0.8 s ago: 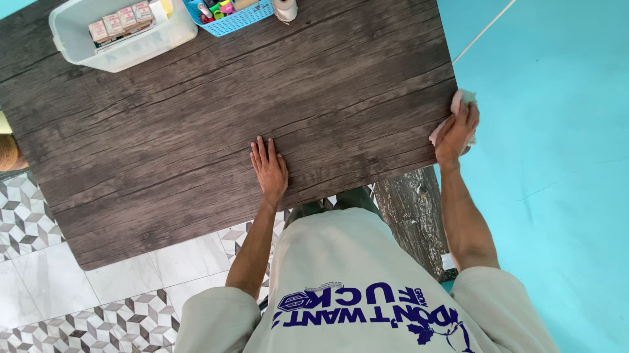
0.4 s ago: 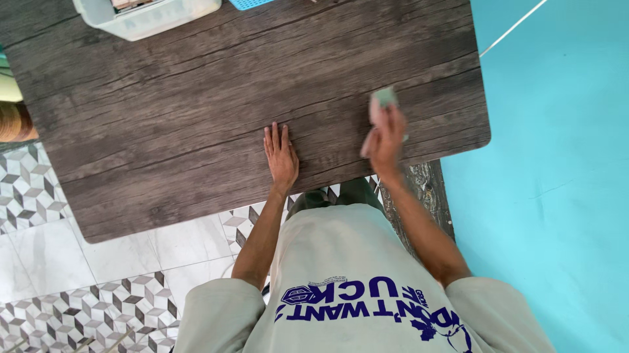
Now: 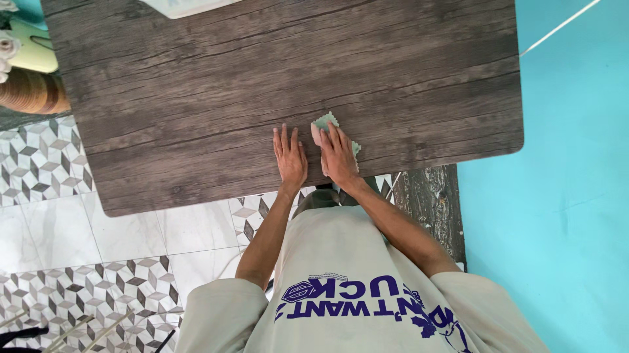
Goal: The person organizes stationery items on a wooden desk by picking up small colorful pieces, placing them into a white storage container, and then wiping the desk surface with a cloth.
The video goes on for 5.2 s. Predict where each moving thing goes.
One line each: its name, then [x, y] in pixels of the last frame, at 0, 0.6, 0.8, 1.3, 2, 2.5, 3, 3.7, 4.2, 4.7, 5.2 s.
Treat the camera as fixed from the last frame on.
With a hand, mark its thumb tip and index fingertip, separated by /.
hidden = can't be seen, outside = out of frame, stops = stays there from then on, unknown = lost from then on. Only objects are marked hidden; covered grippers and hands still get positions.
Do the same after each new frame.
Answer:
pink and green cleaning cloth: [332, 139] [380, 134] [418, 128] [497, 122] [434, 108] [342, 127] [318, 174] [311, 123] [348, 102] [327, 98] [243, 129]
left hand: [301, 145]/[296, 130] [323, 143]/[317, 129] [336, 138]/[330, 123] [352, 132]/[346, 117] [329, 144]/[322, 130] [301, 156]/[292, 143] [288, 157]/[281, 145] [322, 140]/[315, 123] [353, 125]/[357, 94] [339, 109]/[330, 85] [249, 141]/[238, 123]
right hand: [324, 152]/[323, 131] [367, 150]/[369, 132] [401, 143]/[406, 125] [483, 127]/[491, 113] [415, 116]/[426, 101] [331, 143]/[330, 124] [302, 186]/[289, 178] [326, 129]/[327, 110] [384, 127]/[387, 114] [374, 136]/[374, 121] [345, 140]/[344, 126]

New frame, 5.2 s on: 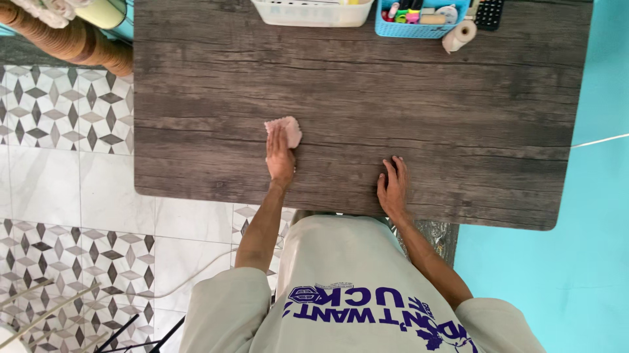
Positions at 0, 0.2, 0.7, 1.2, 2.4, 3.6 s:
pink and green cleaning cloth: [283, 134] [264, 133] [298, 156] [240, 166] [366, 158] [415, 158]
left hand: [285, 148]/[281, 128] [268, 148]/[263, 126] [296, 170]/[303, 151] [247, 177]/[240, 158] [363, 156]/[362, 145] [343, 154]/[337, 141]
right hand: [381, 175]/[384, 162] [368, 174]/[371, 161] [356, 173]/[359, 159] [351, 173]/[352, 159] [371, 163]/[383, 143] [419, 156]/[440, 133]

